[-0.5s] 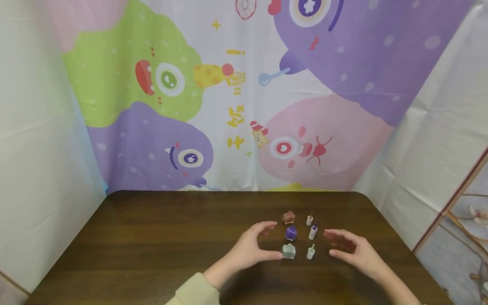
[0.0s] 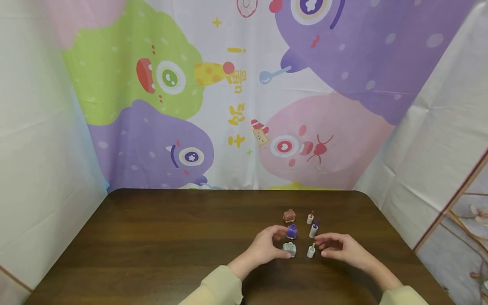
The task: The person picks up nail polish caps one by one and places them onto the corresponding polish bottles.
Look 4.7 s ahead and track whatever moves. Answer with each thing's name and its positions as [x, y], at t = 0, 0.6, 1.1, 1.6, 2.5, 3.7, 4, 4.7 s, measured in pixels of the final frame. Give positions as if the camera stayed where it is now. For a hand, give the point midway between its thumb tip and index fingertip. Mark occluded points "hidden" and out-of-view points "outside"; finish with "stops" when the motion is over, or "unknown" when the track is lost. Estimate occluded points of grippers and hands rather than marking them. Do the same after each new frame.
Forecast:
pale gray-green nail polish bottle: [290, 250] [289, 250] [289, 251] [284, 253] [271, 251] [250, 238] [246, 236] [243, 233]
white nail polish cap with pale brush: [311, 252] [311, 251] [311, 252] [312, 250] [315, 239] [303, 210] [295, 207] [280, 205]
left hand: [285, 237] [286, 245] [284, 247] [280, 246] [268, 244] [247, 234] [243, 232] [240, 229]
right hand: [313, 241] [305, 246] [304, 246] [305, 244] [308, 235] [295, 209] [288, 207] [274, 206]

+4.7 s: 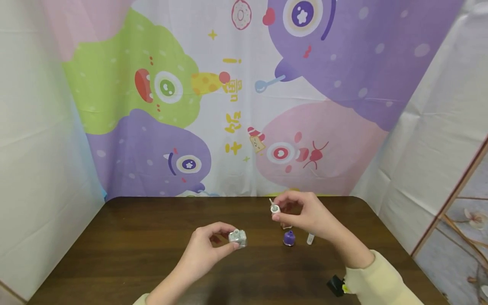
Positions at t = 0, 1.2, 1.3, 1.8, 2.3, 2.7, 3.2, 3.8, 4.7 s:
pale gray-green nail polish bottle: [238, 238] [242, 243] [241, 244] [241, 246] [243, 249] stops
white nail polish cap with pale brush: [275, 210] [271, 216] [271, 217] [270, 225] [268, 232] [269, 231] [268, 231] [267, 233] [263, 236]
left hand: [237, 235] [241, 239] [241, 239] [240, 241] [242, 244] stops
right hand: [270, 211] [268, 215] [268, 216] [265, 222] [262, 229] [262, 229] [262, 229] [259, 231] [256, 235]

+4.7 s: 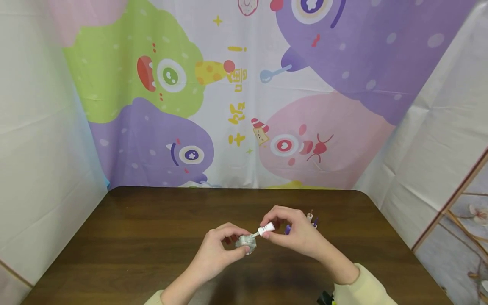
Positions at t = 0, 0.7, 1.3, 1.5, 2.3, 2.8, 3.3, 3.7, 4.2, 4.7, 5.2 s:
pale gray-green nail polish bottle: [246, 243] [250, 242] [253, 242] stops
white nail polish cap with pale brush: [266, 229] [263, 229] [261, 228] stops
right hand: [260, 227] [256, 226] [255, 226] [254, 227] [253, 226] [254, 225] [253, 226] [252, 219] stops

